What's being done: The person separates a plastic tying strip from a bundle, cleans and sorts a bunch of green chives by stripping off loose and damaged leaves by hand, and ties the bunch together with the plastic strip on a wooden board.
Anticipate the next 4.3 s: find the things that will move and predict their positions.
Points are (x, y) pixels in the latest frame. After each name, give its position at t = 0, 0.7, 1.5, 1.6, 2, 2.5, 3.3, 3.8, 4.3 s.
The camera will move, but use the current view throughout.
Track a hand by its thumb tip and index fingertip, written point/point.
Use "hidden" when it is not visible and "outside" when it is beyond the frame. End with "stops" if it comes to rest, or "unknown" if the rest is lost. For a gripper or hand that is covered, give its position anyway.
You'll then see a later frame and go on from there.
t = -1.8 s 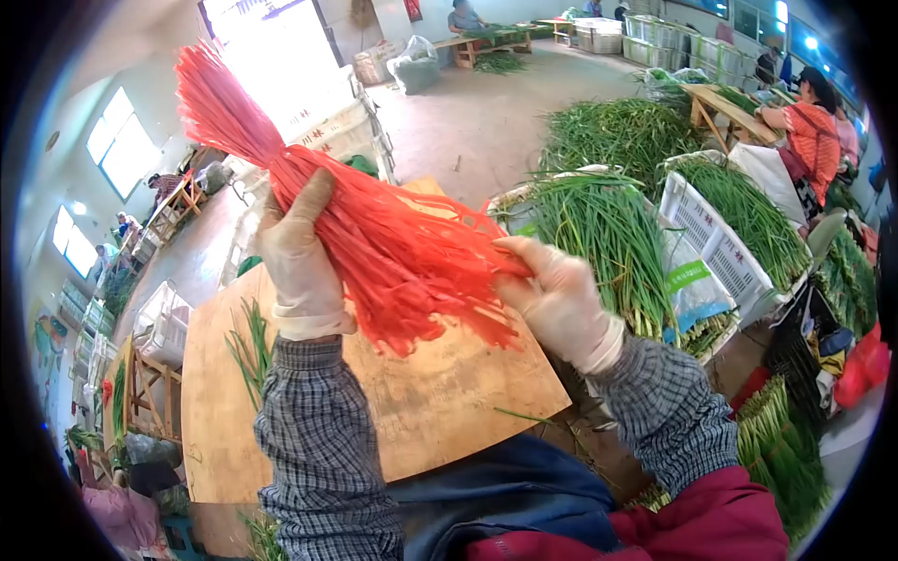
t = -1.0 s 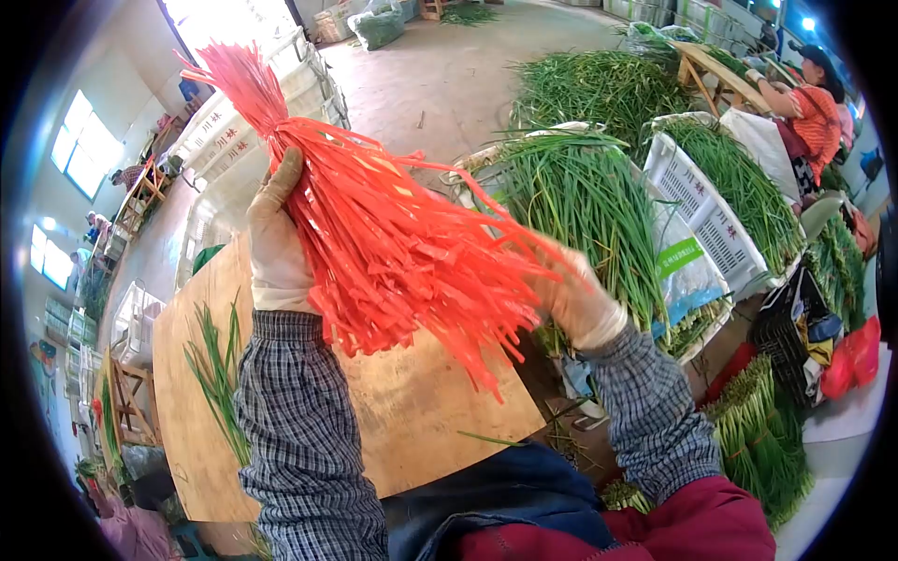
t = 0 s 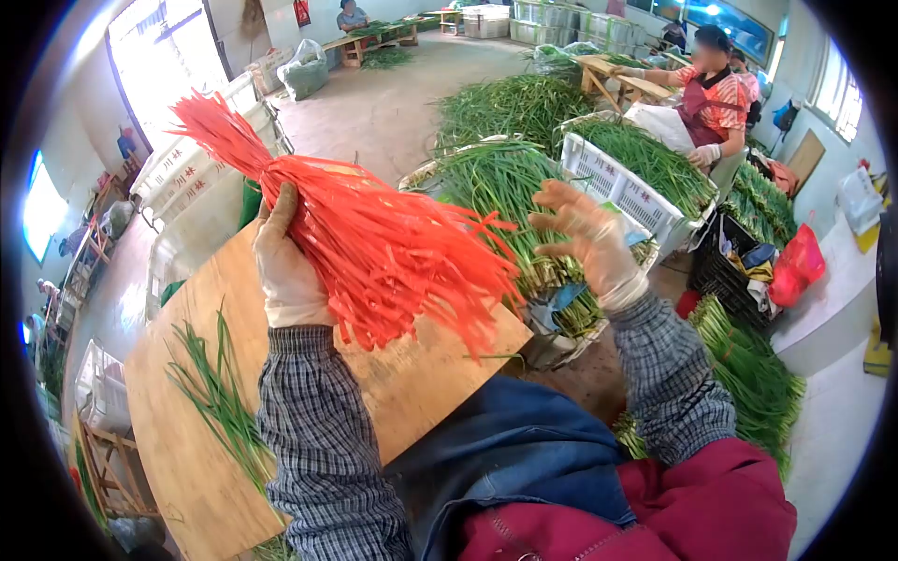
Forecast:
bundle of red plastic strips: (351, 224) (416, 204) (166, 408) (141, 444) (160, 513) (174, 511) stops
small bunch of green chives: (224, 407) (224, 407) (224, 407) (224, 407) (224, 407) (224, 407) (214, 388) (208, 413) (215, 510)
left hand: (279, 186)/(291, 170) (366, 178)/(366, 159) (100, 392)/(95, 365) (98, 429)/(89, 405) (161, 443)/(147, 436) (261, 476)/(249, 469) (251, 428)/(247, 442) (252, 468)/(256, 468) (244, 506)/(242, 487)
right hand: (563, 210)/(551, 185) (611, 194)/(605, 177) (519, 334)/(503, 334) (501, 339)/(487, 341) (439, 362)/(430, 364) (413, 412)/(401, 413) (432, 456)/(427, 468) (380, 424)/(370, 431) (231, 459)/(248, 465)

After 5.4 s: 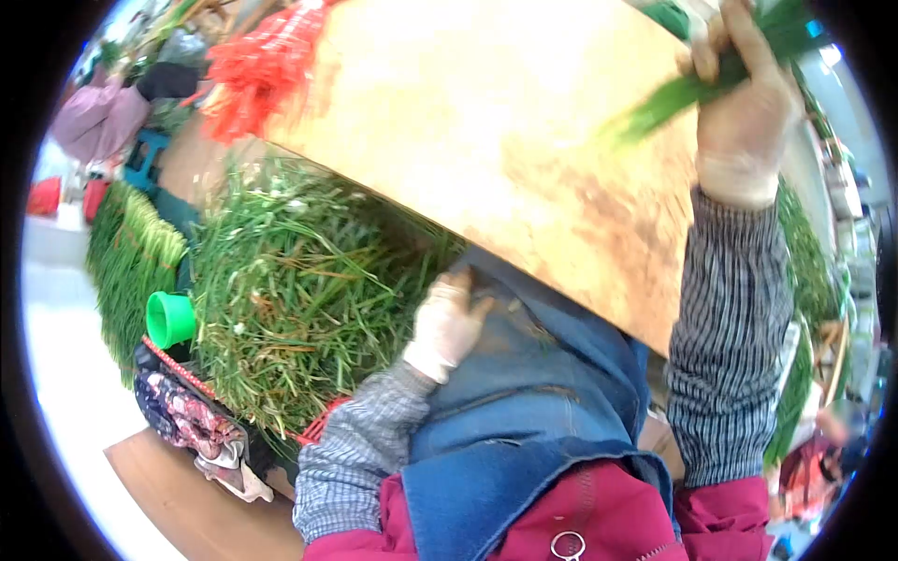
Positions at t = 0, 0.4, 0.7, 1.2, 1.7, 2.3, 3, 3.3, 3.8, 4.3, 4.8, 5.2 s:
bundle of red plastic strips: (274, 53) (274, 53) (274, 53) (301, 45) (304, 34) (273, 18) (254, 49) (212, 60) (294, 47) stops
small bunch of green chives: (730, 70) (721, 59) (672, 96) (635, 89) (547, 67) (547, 67) (547, 67) (547, 67) (547, 67) (547, 67) (547, 67) (550, 76)
single red plastic strip: hidden hidden hidden hidden hidden hidden (383, 4) (586, 84) (716, 213) (729, 223) (699, 207) (676, 213)
left hand: (481, 299)/(465, 274) (423, 294)/(427, 284) (270, 33)/(253, 22) (288, 17)/(263, 16) (333, 23)/(300, 30) unknown
right hand: (726, 15)/outside (669, 26)/(656, 14) (663, 57)/(640, 59) (614, 25)/(600, 32) (548, 45)/(556, 66) outside outside (645, 66)/(633, 73) (740, 199)/(734, 190) (762, 219)/(757, 212) (756, 251)/(753, 257) (752, 252)/(752, 257)

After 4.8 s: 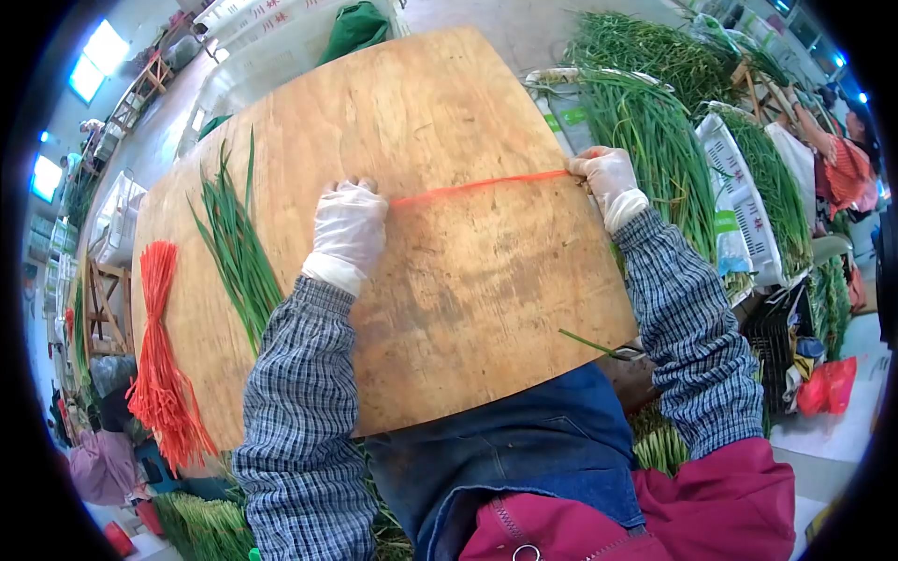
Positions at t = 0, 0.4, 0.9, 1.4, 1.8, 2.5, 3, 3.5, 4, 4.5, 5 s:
small bunch of green chives: (241, 252) (253, 276) (237, 274) (366, 123) (445, 139) (430, 166) stops
single red plastic strip: (477, 184) (475, 201) (466, 138) (451, 150) (463, 178) (457, 180) (450, 174) stops
left hand: (369, 213)/(376, 204) (267, 230)/(246, 216) (251, 307)/(239, 307) (392, 146)/(387, 138) (469, 151)/(457, 157) (368, 206)/(363, 205) (340, 189)/(336, 178) (406, 234)/(403, 219) (619, 229)/(612, 225) (644, 260)/(611, 236) (623, 256)/(618, 251)
right hand: (564, 159)/(569, 166) (559, 168)/(566, 170) (558, 167)/(565, 166) (555, 171)/(561, 169) (555, 172)/(560, 173) (555, 145)/(559, 145) (553, 129)/(555, 135) (689, 159)/(682, 150) (645, 224)/(654, 226) (670, 239)/(664, 239) (665, 251)/(659, 251)

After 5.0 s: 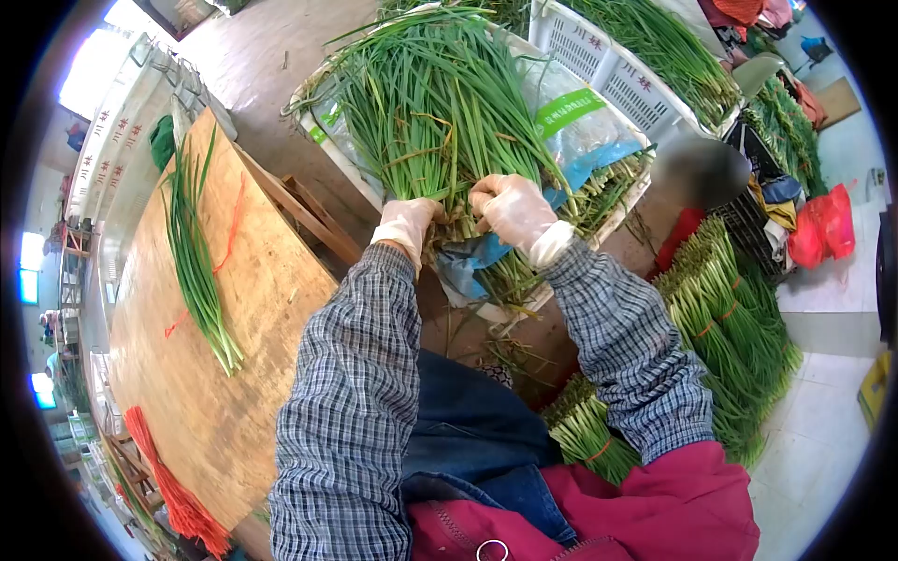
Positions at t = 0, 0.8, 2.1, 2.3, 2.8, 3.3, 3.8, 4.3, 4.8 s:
large bunch of green chives: (421, 133) (411, 131) (272, 140) (78, 285) (168, 556) (238, 556) outside hidden hidden
left hand: (438, 224)/(436, 219) (430, 176)/(439, 181) (239, 230)/(274, 212) (80, 449)/(80, 403) outside outside outside unknown
right hand: (476, 197)/(477, 197) (446, 190)/(439, 199) (470, 185)/(476, 183) (474, 179)/(477, 180) (271, 489)/(263, 453) (242, 549)/(250, 546) outside unknown

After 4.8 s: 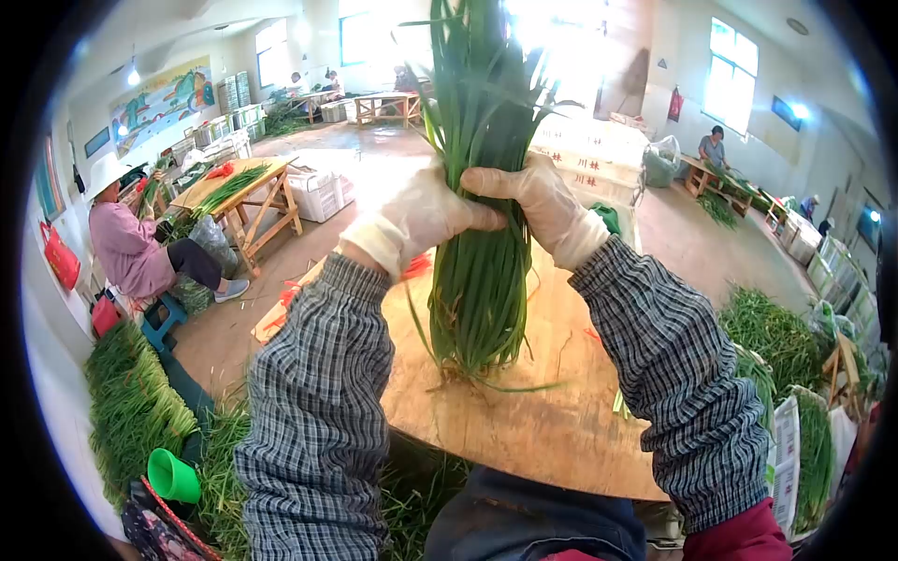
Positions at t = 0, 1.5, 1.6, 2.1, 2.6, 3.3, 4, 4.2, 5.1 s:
large bunch of green chives: (480, 196) (439, 293) (445, 289) (429, 282) (461, 297) (480, 294) (494, 277) (510, 269) (517, 266)
left hand: (497, 222)/(494, 187) (341, 479)/(341, 470) (366, 470)/(358, 453) (428, 374)/(413, 352) (451, 395)/(440, 384) (395, 436)/(380, 412) (436, 377)/(425, 360) (438, 369)/(437, 363) (449, 334)/(457, 320)
right hand: (468, 175)/(461, 160) (434, 129)/(429, 139) (415, 132)/(413, 144) (399, 121)/(393, 141) (424, 129)/(422, 146) (481, 120)/(478, 124) (504, 114)/(496, 126) (520, 104)/(509, 108) (536, 110)/(523, 109)

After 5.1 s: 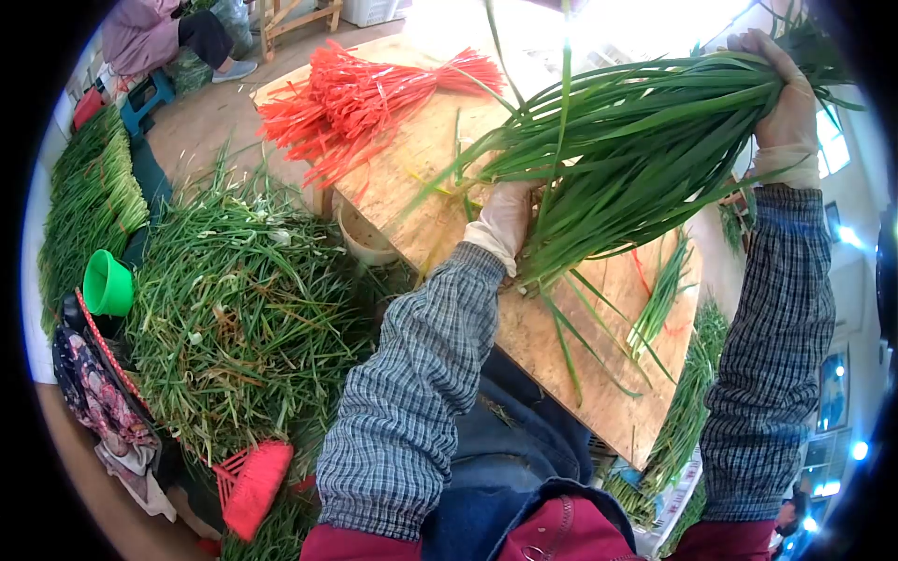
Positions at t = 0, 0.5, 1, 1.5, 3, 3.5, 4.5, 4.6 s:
large bunch of green chives: (645, 147) (582, 187) (538, 246) (544, 261) (541, 282) (526, 287) (509, 249) (503, 242)
left hand: (548, 172)/(557, 162) (400, 242)/(410, 202) (199, 395)/(199, 387) (414, 286)/(410, 277) (370, 325)/(366, 267) (396, 343)/(408, 321) (206, 325)/(197, 318) (228, 340)/(215, 312)

